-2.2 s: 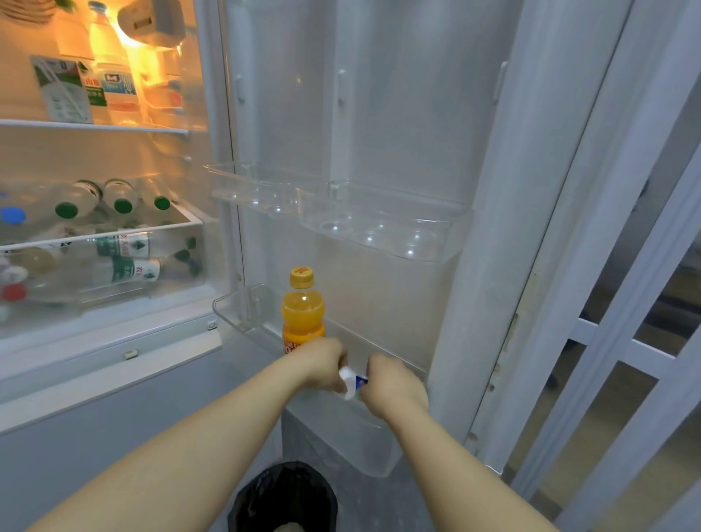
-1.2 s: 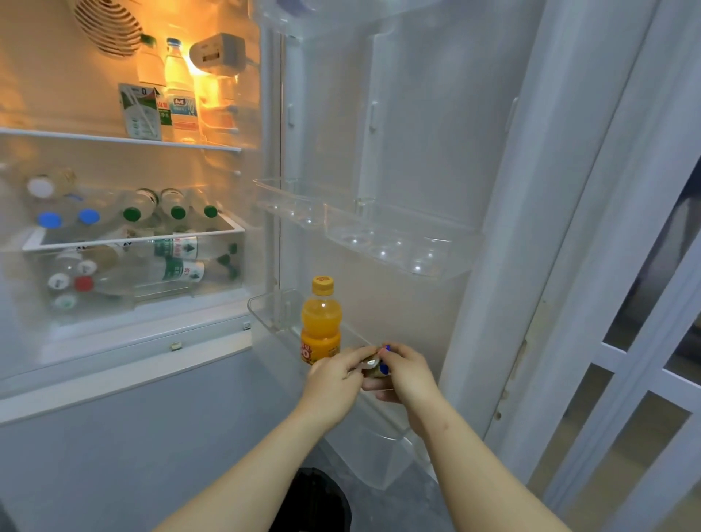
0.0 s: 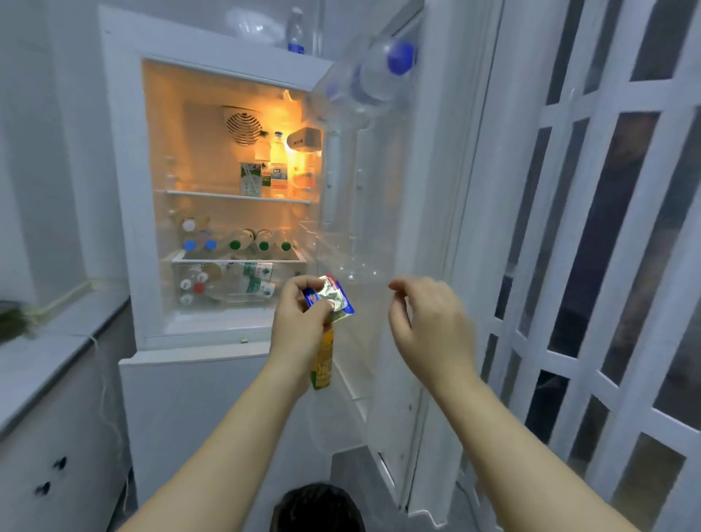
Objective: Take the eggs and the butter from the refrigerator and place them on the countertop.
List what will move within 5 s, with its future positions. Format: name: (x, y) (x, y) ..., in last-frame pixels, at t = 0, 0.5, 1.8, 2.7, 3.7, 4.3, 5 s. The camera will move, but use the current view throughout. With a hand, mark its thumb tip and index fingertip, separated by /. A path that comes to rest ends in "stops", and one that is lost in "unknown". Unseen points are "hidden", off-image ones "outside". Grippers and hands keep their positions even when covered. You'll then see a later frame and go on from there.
small butter pack with blue and gold foil lid: (330, 298) (352, 246) (39, 244) outside hidden hidden hidden
white refrigerator door: (394, 252) (397, 252) (203, 196) (154, 220) hidden hidden hidden
left hand: (327, 301)/(327, 283) (347, 242)/(354, 224) (31, 234)/(26, 225) outside unknown
right hand: (401, 291)/(391, 285) (459, 257)/(452, 213) (103, 237)/(94, 221) outside unknown

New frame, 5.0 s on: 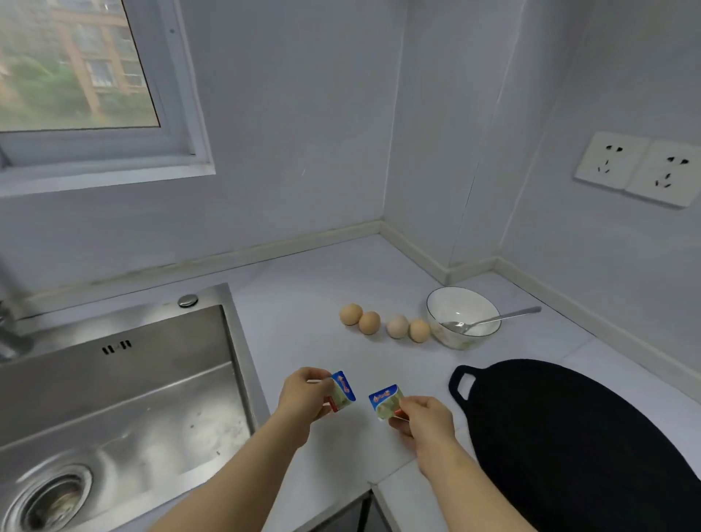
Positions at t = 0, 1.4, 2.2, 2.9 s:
small butter pack with blue and gold foil lid: (340, 392) (329, 380) stops
small butter pack with blue and gold foil lid: (387, 403) (360, 385) (366, 381) (366, 381)
round black griddle pan: (580, 450) (580, 450) (580, 450) (560, 459)
left hand: (327, 384)/(330, 378) (315, 364)/(312, 379) (465, 368)/(463, 370) (478, 399)/(462, 401)
right hand: (403, 408)/(402, 405) (380, 393)/(377, 390) (519, 413)/(512, 415) outside

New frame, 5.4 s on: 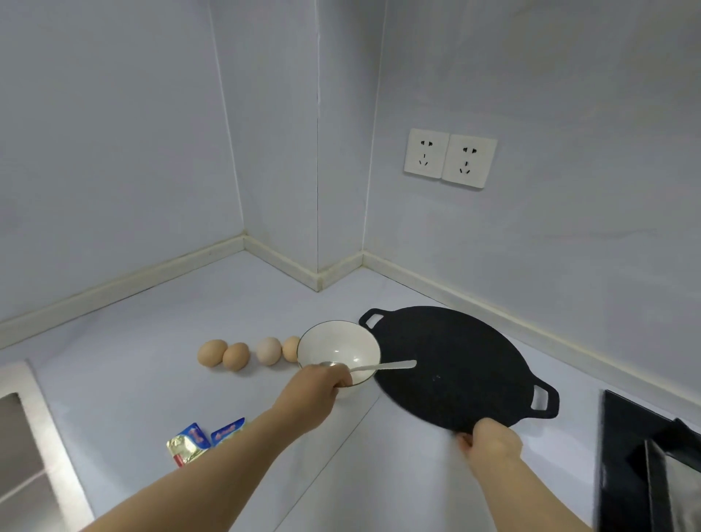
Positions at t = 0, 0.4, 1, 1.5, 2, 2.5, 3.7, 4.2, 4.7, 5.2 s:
round black griddle pan: (455, 365) (438, 356) (404, 336) (401, 333) (395, 332) (386, 328) stops
white bowl with a metal spoon: (338, 353) (338, 365) (333, 368) (333, 368) (333, 368) (333, 368) (333, 368) (334, 367) (335, 367) (343, 366)
left hand: (335, 375)/(346, 378) (336, 394)/(344, 382) (311, 303)/(323, 300) (334, 303)/(333, 308) (339, 315)/(332, 316) (331, 309)/(322, 310) (288, 345)/(294, 336) (291, 368)/(295, 364) (293, 366)/(297, 363) (298, 364)/(302, 364)
right hand: (467, 431)/(457, 424) (449, 423)/(452, 409) (430, 397)/(420, 398) (442, 392)/(435, 393) (441, 379)/(444, 373) (427, 379)/(427, 378) (379, 410)/(376, 398) (354, 395)/(348, 390) (354, 388)/(352, 374) (367, 390)/(363, 370)

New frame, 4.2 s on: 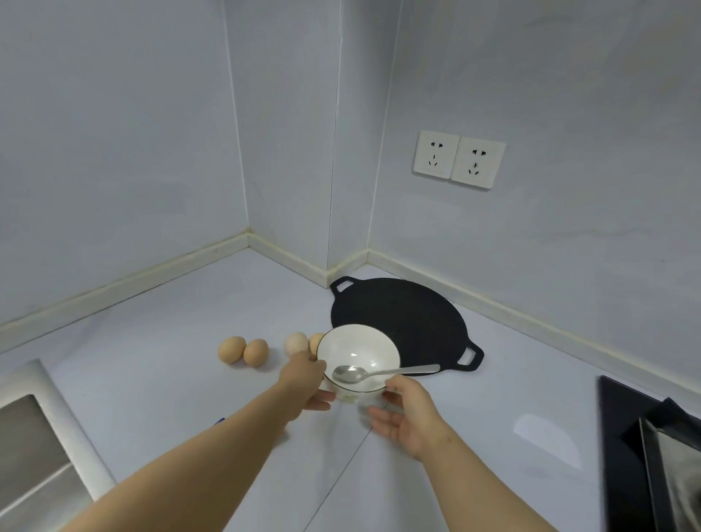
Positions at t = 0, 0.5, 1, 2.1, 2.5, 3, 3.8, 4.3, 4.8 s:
white bowl with a metal spoon: (358, 360) (358, 360) (366, 359) (542, 355) (543, 343) stops
left hand: (318, 361)/(318, 357) (319, 359)/(320, 356) (325, 357)/(327, 358) (504, 340)/(511, 344) (506, 323)/(513, 330) (509, 320)/(509, 324) (362, 342)/(371, 342) (222, 384)/(236, 375) (203, 362)/(213, 342)
right hand: (382, 385)/(375, 381) (380, 378)/(376, 366) (392, 380)/(387, 361) (568, 381)/(564, 371) (565, 364)/(563, 353) (563, 350)/(565, 352) (404, 376)/(400, 376) (299, 399)/(290, 403) (277, 362)/(267, 356)

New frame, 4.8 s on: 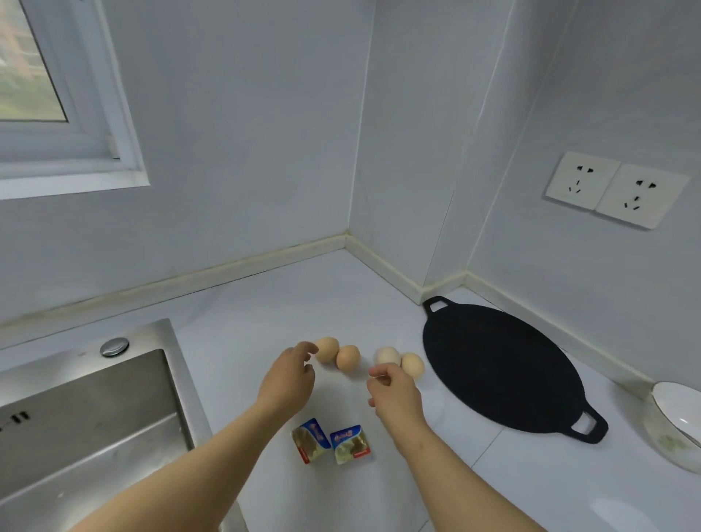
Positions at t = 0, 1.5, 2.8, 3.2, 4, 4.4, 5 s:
brown egg: (325, 350) (323, 353) (448, 385) (584, 461) (697, 513) (699, 519) outside
brown egg: (348, 358) (347, 362) (485, 411) (638, 501) outside stops
left hand: (304, 358)/(313, 339) (322, 359)/(325, 336) (453, 401)/(458, 365) (595, 483)/(602, 443) outside outside outside
right hand: (375, 377)/(366, 368) (344, 368)/(342, 345) (481, 417)/(483, 394) (643, 511)/(651, 484) outside outside outside

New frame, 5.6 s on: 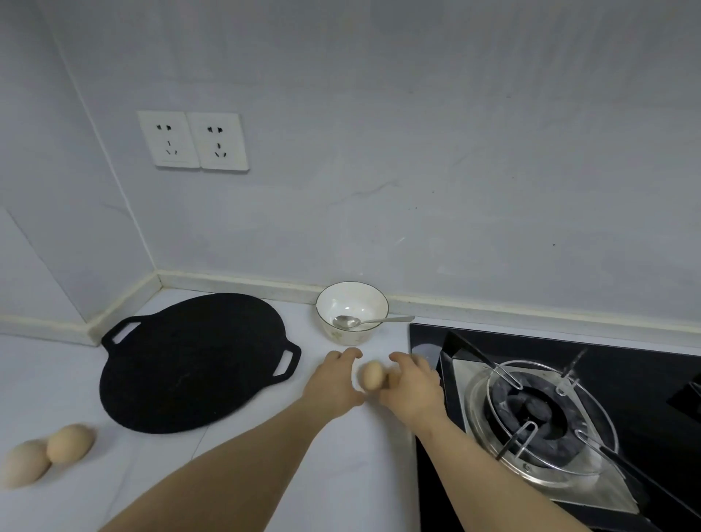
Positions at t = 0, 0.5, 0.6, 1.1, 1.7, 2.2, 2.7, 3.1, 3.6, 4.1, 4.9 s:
pale cream egg: (23, 464) (23, 464) (23, 464) (23, 464) (28, 458) (30, 467) (27, 477) (31, 489) (52, 493) (232, 408) (305, 357)
light tan egg: (69, 444) (69, 444) (69, 444) (69, 444) (68, 444) (83, 451) (84, 459) (86, 467) (116, 478) (280, 408) (336, 359)
left hand: (361, 391)/(360, 349) (242, 413)/(240, 381) (198, 424)/(199, 398) outside/(6, 446) (36, 479)/(29, 419) (25, 484)/(35, 433) (24, 494)/(35, 440) (22, 506)/(42, 447) (69, 505)/(61, 454) (241, 426)/(238, 382) (311, 368)/(310, 335)
right hand: (378, 386)/(388, 350) (263, 419)/(267, 373) (227, 430)/(230, 382) (77, 464)/(94, 416) (54, 480)/(47, 419) (70, 474)/(68, 437) (62, 483)/(70, 435) (67, 492)/(70, 457) (90, 507)/(100, 457) (265, 423)/(275, 389) (326, 361)/(336, 344)

